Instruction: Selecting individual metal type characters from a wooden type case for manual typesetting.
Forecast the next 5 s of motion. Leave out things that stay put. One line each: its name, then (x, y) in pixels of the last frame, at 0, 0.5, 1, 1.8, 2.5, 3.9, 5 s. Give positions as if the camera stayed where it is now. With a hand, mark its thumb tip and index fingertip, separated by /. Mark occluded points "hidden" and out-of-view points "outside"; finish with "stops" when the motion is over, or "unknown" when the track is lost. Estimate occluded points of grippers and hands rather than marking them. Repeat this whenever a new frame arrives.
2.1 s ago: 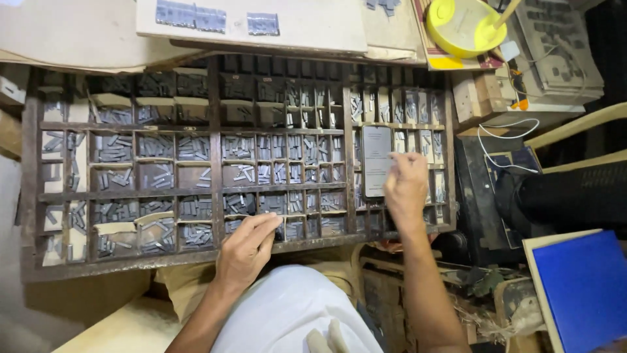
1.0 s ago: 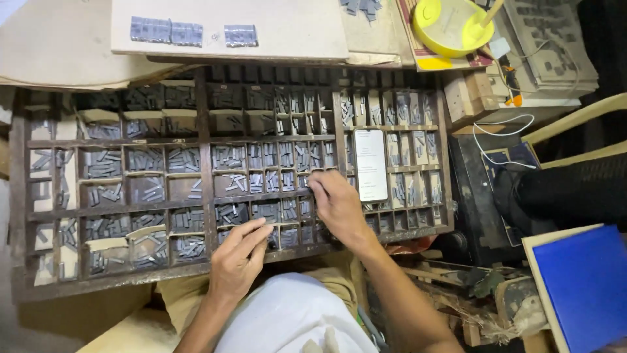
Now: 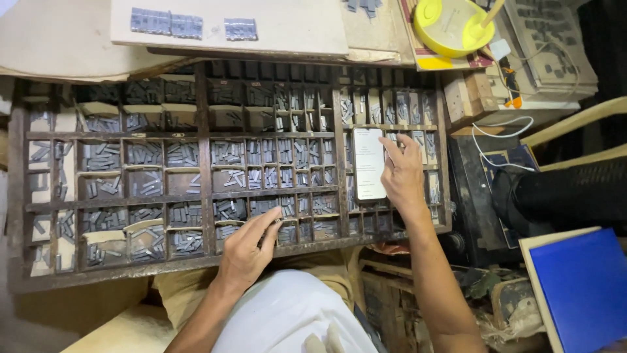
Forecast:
small row of metal type: (277, 220) (276, 218) (267, 229) (230, 235) (84, 250) (87, 208) (47, 220)
metal type piece: (397, 141) (354, 176) (292, 224) hidden hidden hidden hidden
left hand: (279, 225)/(280, 208) (279, 223)/(279, 207) (265, 234)/(267, 218) (225, 246)/(231, 234) (98, 246)/(77, 236) (97, 208)/(77, 193) (54, 221)/(45, 212)
right hand: (392, 158)/(382, 140) (350, 184)/(344, 172) (301, 222)/(295, 217) (283, 210)/(275, 201) (75, 129)/(75, 123) (144, 175)/(141, 165) (41, 120)/(80, 116)

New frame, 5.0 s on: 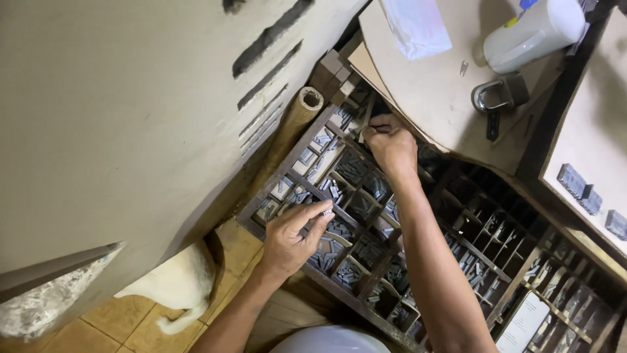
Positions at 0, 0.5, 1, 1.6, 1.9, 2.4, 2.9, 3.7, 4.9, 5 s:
right hand: (358, 128)/(369, 134) (381, 138)/(381, 138) (367, 141)/(363, 131) (378, 133)/(377, 129) (375, 135)/(379, 150) (366, 142)/(359, 140) (374, 146)/(369, 138) (392, 177)/(390, 170) (360, 132)/(358, 128) (369, 136)/(367, 129)

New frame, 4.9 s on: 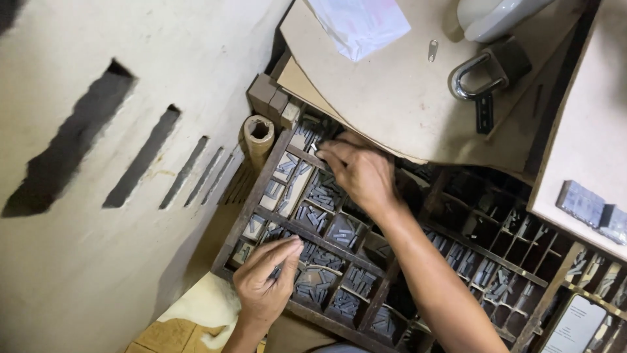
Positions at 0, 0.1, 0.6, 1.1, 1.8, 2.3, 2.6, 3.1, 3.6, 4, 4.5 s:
left hand: (301, 252)/(297, 242) (301, 251)/(297, 240) (299, 250)/(294, 239) (297, 251)/(294, 241) (297, 252)/(294, 241) (297, 251)/(293, 241) (298, 251)/(293, 239) (299, 247)/(293, 235) (296, 248)/(290, 235) (295, 249)/(287, 236) (292, 250)/(284, 237)
right hand: (322, 151)/(321, 145) (332, 154)/(331, 144) (352, 140)/(362, 166) (350, 148)/(354, 152) (327, 139)/(335, 142) (345, 148)/(353, 150) (368, 173)/(362, 176) (364, 164)/(362, 164) (352, 147)/(370, 179) (350, 145)/(349, 143) (356, 153)/(365, 179)

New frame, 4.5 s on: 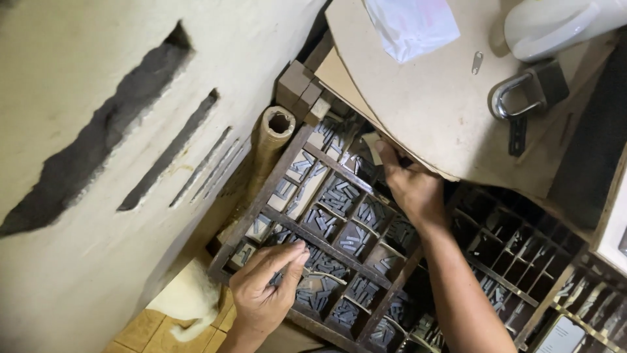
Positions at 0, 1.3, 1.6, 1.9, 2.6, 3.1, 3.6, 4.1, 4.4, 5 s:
small row of metal type: (304, 250) (306, 251) (306, 256) (317, 255) (311, 252) (308, 251) (299, 248) (299, 251) (299, 251) (315, 273)
small cardboard divider: (372, 147) (400, 164) (340, 231) (334, 274) (326, 265) (326, 265) (313, 256) (363, 154) (361, 152) (358, 152)
left hand: (306, 258)/(301, 245) (309, 260)/(303, 246) (311, 261)/(304, 244) (315, 264)/(316, 251) (309, 261)/(308, 247) (307, 260)/(306, 246) (303, 257)/(299, 243) (304, 261)/(296, 246) (304, 260)/(297, 248) (322, 277)/(316, 263)
right hand: (379, 160)/(384, 188) (410, 167)/(410, 200) (378, 229)/(341, 226) (336, 263)/(329, 251) (383, 153)/(379, 159) (376, 162)/(360, 160) (314, 278)/(308, 247) (381, 154)/(376, 141) (379, 150)/(370, 143) (365, 153)/(369, 140)

